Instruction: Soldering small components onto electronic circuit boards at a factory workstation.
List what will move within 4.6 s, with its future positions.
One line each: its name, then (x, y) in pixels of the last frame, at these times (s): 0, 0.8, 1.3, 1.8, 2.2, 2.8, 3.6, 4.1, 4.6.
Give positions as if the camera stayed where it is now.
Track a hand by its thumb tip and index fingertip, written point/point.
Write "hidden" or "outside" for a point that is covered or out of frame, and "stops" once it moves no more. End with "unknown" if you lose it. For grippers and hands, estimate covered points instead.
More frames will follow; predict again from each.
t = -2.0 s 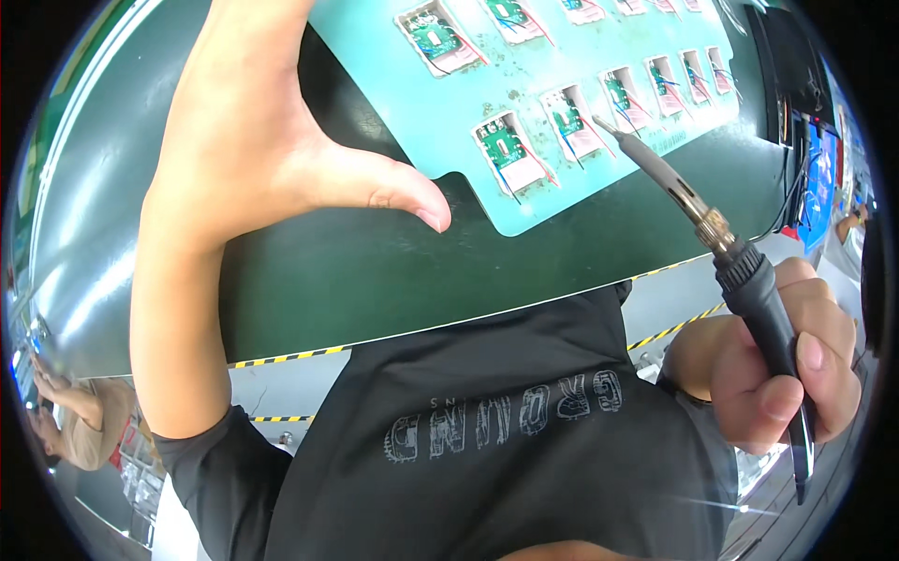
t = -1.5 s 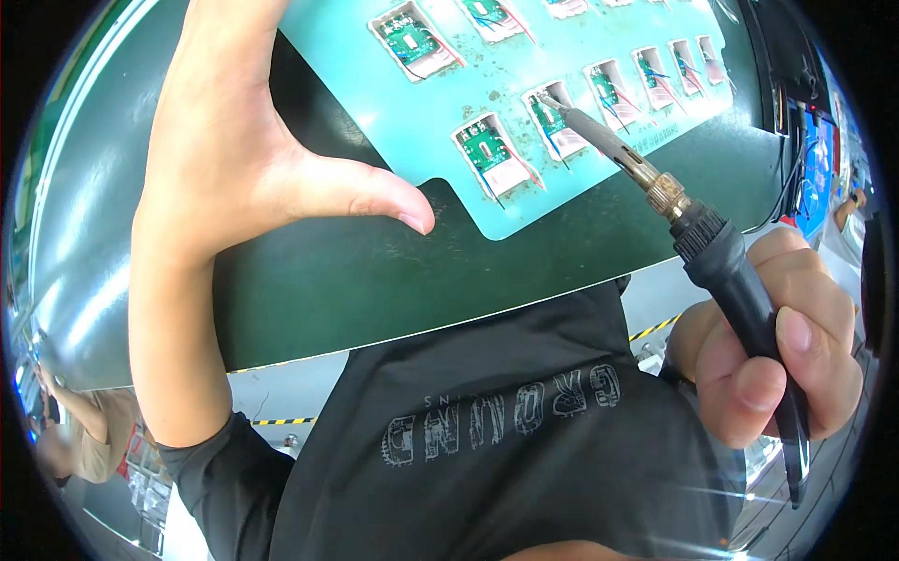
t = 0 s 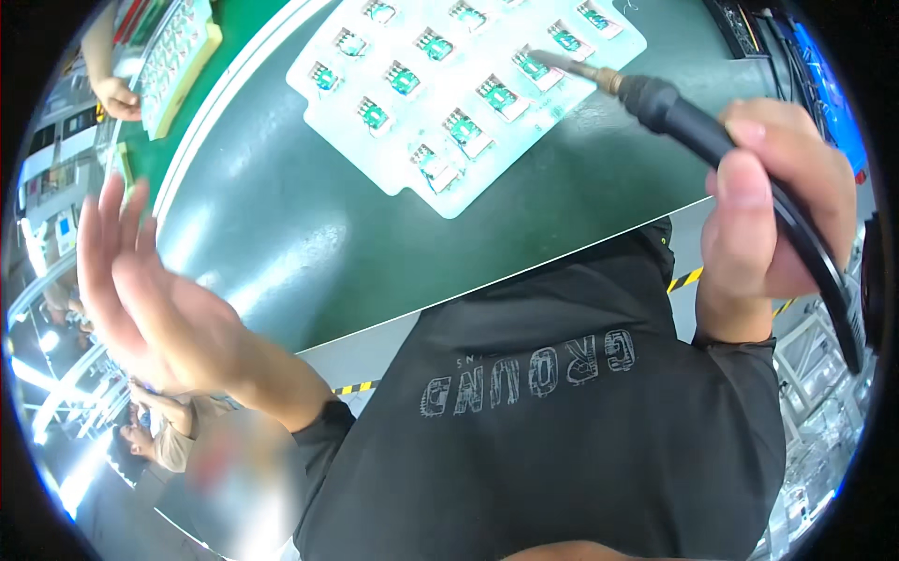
black soldering iron: (677, 118) (702, 213) (591, 219) (629, 231) (569, 222) (657, 191) hidden hidden hidden
left hand: (156, 248)/(110, 159) (392, 187)/(277, 34) (399, 162)/(284, 40) (391, 167)/(278, 39) (397, 165)/(274, 38) (370, 170)/(260, 47) (93, 263)/(67, 282) (80, 353)/(50, 360) (160, 146)/(113, 135)
right hand: (730, 151)/(738, 101) (796, 381)/(813, 271) (666, 399)/(672, 255) (704, 424)/(737, 293) (656, 371)/(677, 251) (774, 311)/(792, 195) unknown

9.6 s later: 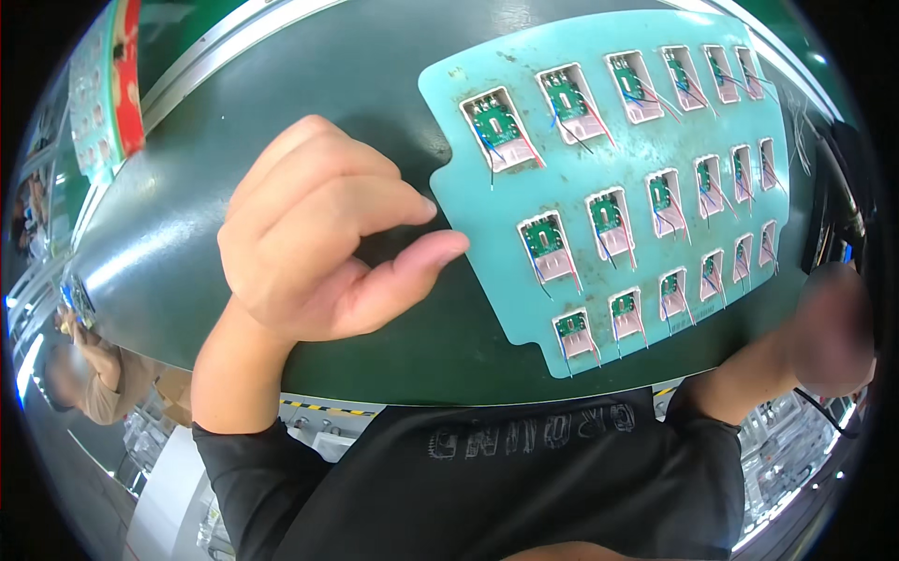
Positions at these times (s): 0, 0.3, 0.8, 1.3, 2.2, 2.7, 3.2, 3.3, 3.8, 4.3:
black soldering iron: hidden (852, 230) (794, 252) (698, 261) (717, 264) (782, 250) (815, 242) (820, 241) (774, 210) (777, 217)
left hand: (442, 221)/(410, 192) (452, 237)/(410, 197) (482, 245)/(436, 159) (495, 267)/(451, 156) (485, 270)/(441, 151) (488, 278)/(428, 164) (476, 286)/(420, 174) stops

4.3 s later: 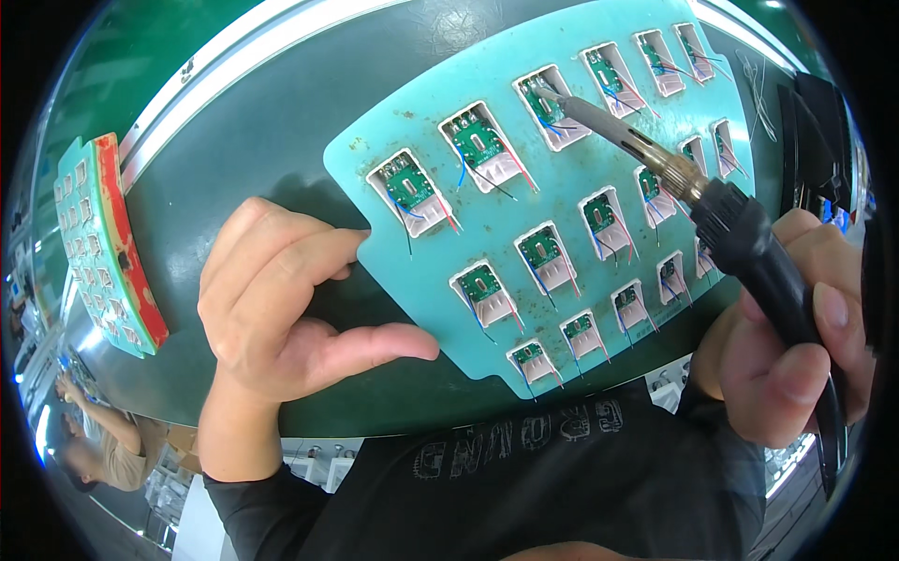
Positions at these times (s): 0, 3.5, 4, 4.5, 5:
black soldering iron: (733, 227) hidden hidden hidden (794, 254)

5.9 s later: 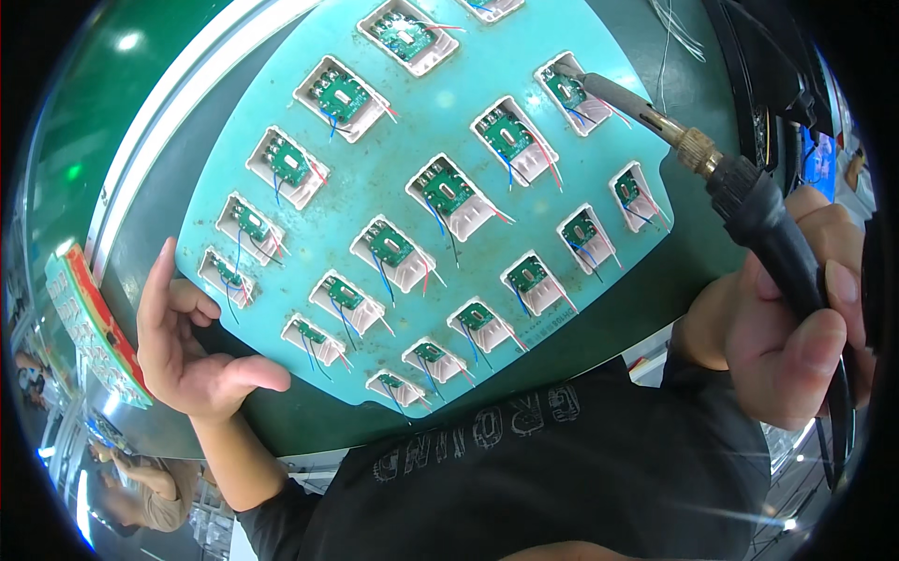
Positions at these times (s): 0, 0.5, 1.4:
black soldering iron: (747, 202) (784, 197) (733, 176)
right hand: (830, 360)/(836, 307) (850, 356)/(856, 325) (833, 304)/(845, 226)

